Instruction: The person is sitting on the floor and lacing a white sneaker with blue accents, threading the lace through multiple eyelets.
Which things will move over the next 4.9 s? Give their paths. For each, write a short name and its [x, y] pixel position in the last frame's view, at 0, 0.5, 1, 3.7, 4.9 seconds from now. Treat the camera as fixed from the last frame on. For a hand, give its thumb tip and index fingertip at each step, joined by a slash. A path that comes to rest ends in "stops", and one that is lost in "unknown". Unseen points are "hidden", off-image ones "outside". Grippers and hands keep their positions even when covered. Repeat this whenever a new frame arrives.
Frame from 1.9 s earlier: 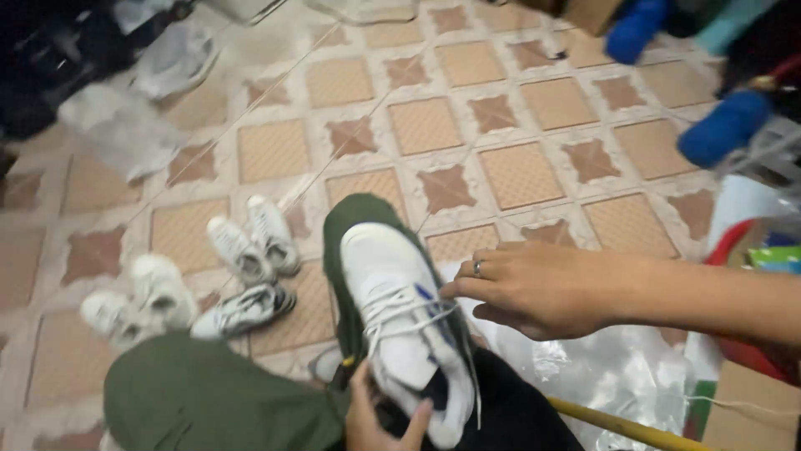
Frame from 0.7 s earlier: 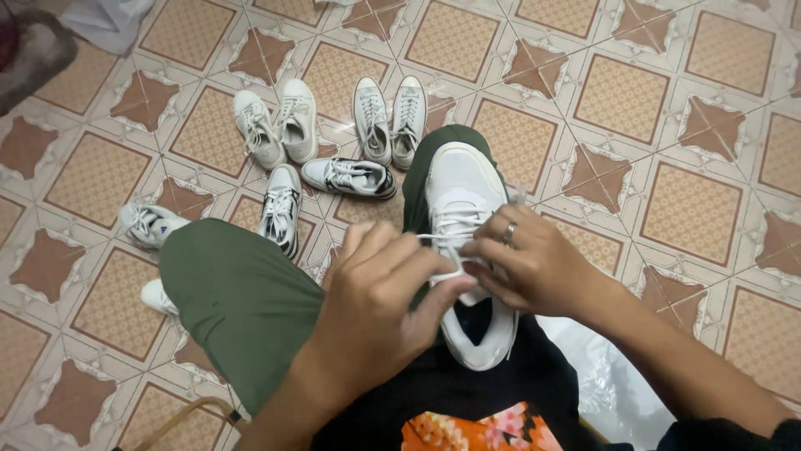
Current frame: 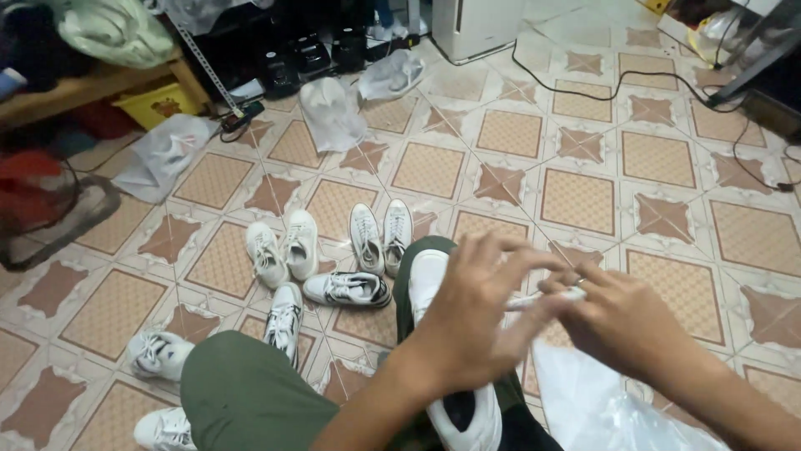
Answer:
white sneaker with blue stripes: [448, 357] [449, 340] [452, 336] [451, 333] [482, 354]
white shoelace: [541, 298] [518, 300] [506, 284] [464, 301] [468, 338]
left hand: [555, 297]/[553, 271] [461, 312]/[459, 314] [465, 289]/[462, 304] [366, 323]/[361, 319] [436, 374]/[434, 359]
right hand: [558, 306]/[553, 290] [652, 293]/[666, 291] [619, 283]/[614, 272] [771, 246]/[783, 235] [514, 338]/[517, 331]

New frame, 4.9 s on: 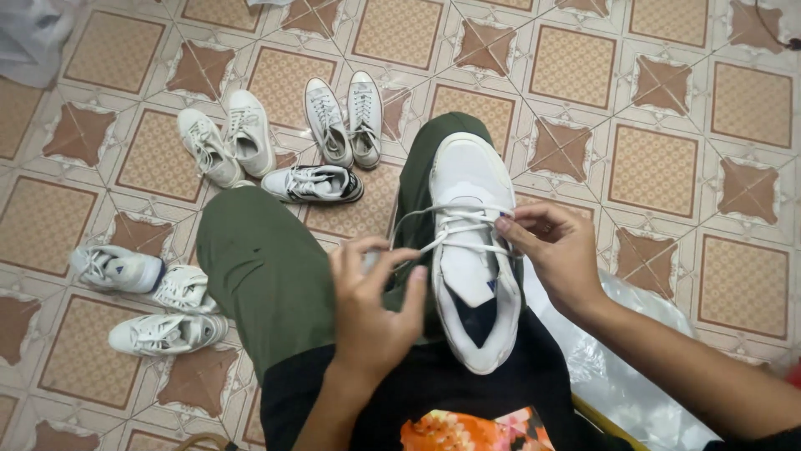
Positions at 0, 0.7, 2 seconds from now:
white sneaker with blue stripes: [473, 248] [479, 252] [461, 205]
white shoelace: [458, 233] [463, 227] [461, 210]
left hand: [420, 275]/[417, 259] [472, 329]/[457, 346] [452, 238]/[453, 233]
right hand: [500, 228]/[503, 220] [498, 234]/[504, 234] [475, 243]/[476, 230]

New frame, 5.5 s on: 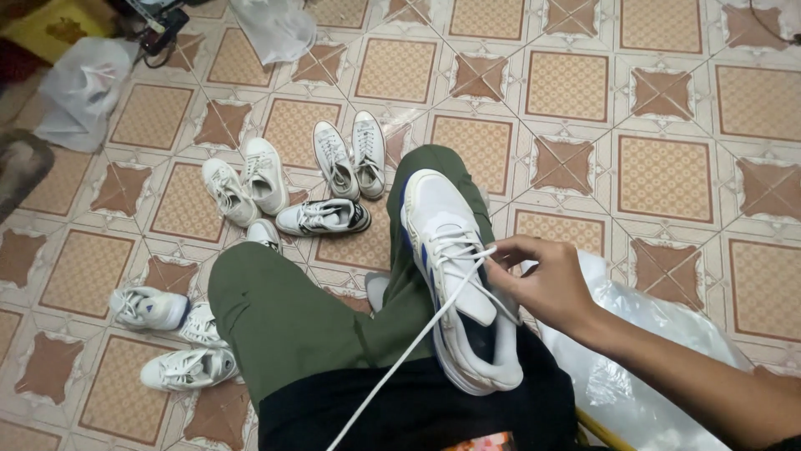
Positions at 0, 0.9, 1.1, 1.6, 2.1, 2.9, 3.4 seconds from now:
white shoelace: [456, 276] [481, 262] [480, 268] [458, 255] [465, 257] [461, 267] [460, 266]
left hand: outside/[243, 421] [470, 256]/[477, 257] [466, 241]/[473, 244] [466, 279]/[451, 280] [474, 285]/[461, 286] [478, 400]/[464, 407] [459, 293]/[442, 260]
right hand: [486, 266]/[487, 250] [486, 276]/[489, 254] [487, 275]/[487, 253] [486, 282]/[487, 260] [491, 283]/[488, 262] [486, 282]/[482, 264] [482, 285]/[473, 269]

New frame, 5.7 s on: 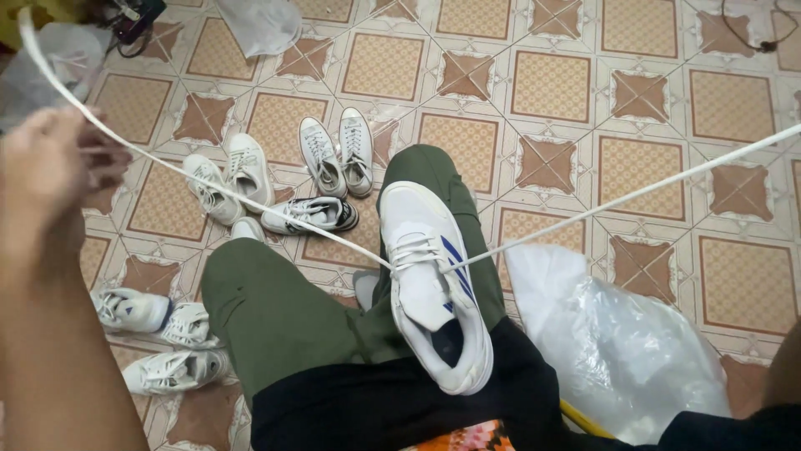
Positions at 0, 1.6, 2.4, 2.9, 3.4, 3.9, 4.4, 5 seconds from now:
white sneaker with blue stripes: [432, 283] [431, 265] [419, 265] [426, 261] [427, 260] [429, 262] [426, 269] [421, 266]
white shoelace: [423, 257] [395, 249] [389, 250] [391, 247] [401, 252] [402, 247] [400, 255] [396, 253]
left hand: [83, 118]/[106, 126] [437, 314]/[410, 278] [406, 286]/[392, 265] [412, 284]/[406, 269] [400, 273]/[392, 255] [396, 272]/[391, 264] [398, 276]/[393, 268] [403, 301]/[385, 268]

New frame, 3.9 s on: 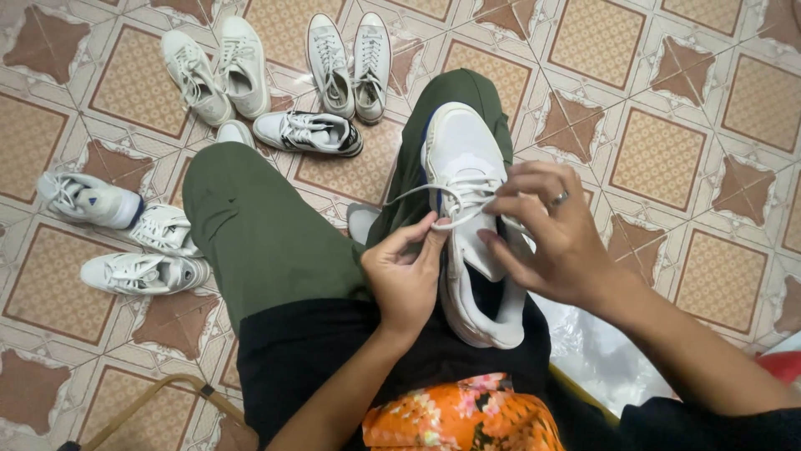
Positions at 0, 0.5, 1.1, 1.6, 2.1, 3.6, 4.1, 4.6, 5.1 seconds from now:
white sneaker with blue stripes: [471, 223] [466, 230] [459, 225] [461, 222] [481, 225] [489, 227] stops
white shoelace: [466, 203] [457, 212] [448, 208] [448, 206] [483, 216] hidden hidden [498, 209] [475, 214]
left hand: [443, 229]/[436, 219] [444, 234]/[436, 224] [447, 263]/[430, 223] [444, 260]/[432, 222] [453, 263]/[446, 228] [460, 266]/[459, 232] [461, 262]/[459, 226] [473, 265]/[463, 224] [471, 274]/[461, 230]
right hand: [485, 233]/[490, 210] [459, 242]/[462, 237] [442, 243]/[454, 235] [465, 237]/[473, 239] [582, 259]/[578, 258] unknown

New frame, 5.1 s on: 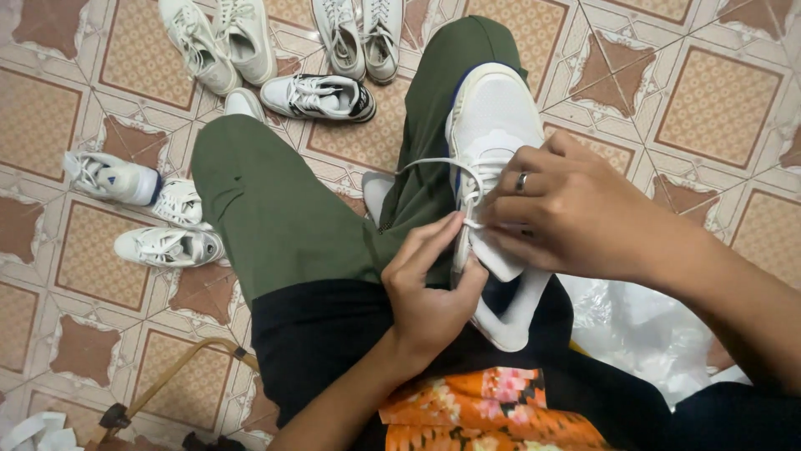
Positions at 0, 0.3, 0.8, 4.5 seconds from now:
white sneaker with blue stripes: [496, 198] [497, 198] [497, 204] [552, 256]
white shoelace: [476, 194] [481, 185] [489, 188] [580, 273]
left hand: [472, 261]/[459, 214] [472, 261]/[462, 214] [474, 254]/[461, 211] [437, 366]/[444, 345]
right hand: [496, 230]/[490, 218] [493, 210]/[504, 214] [511, 220]/[517, 210] [784, 198]/[782, 185]

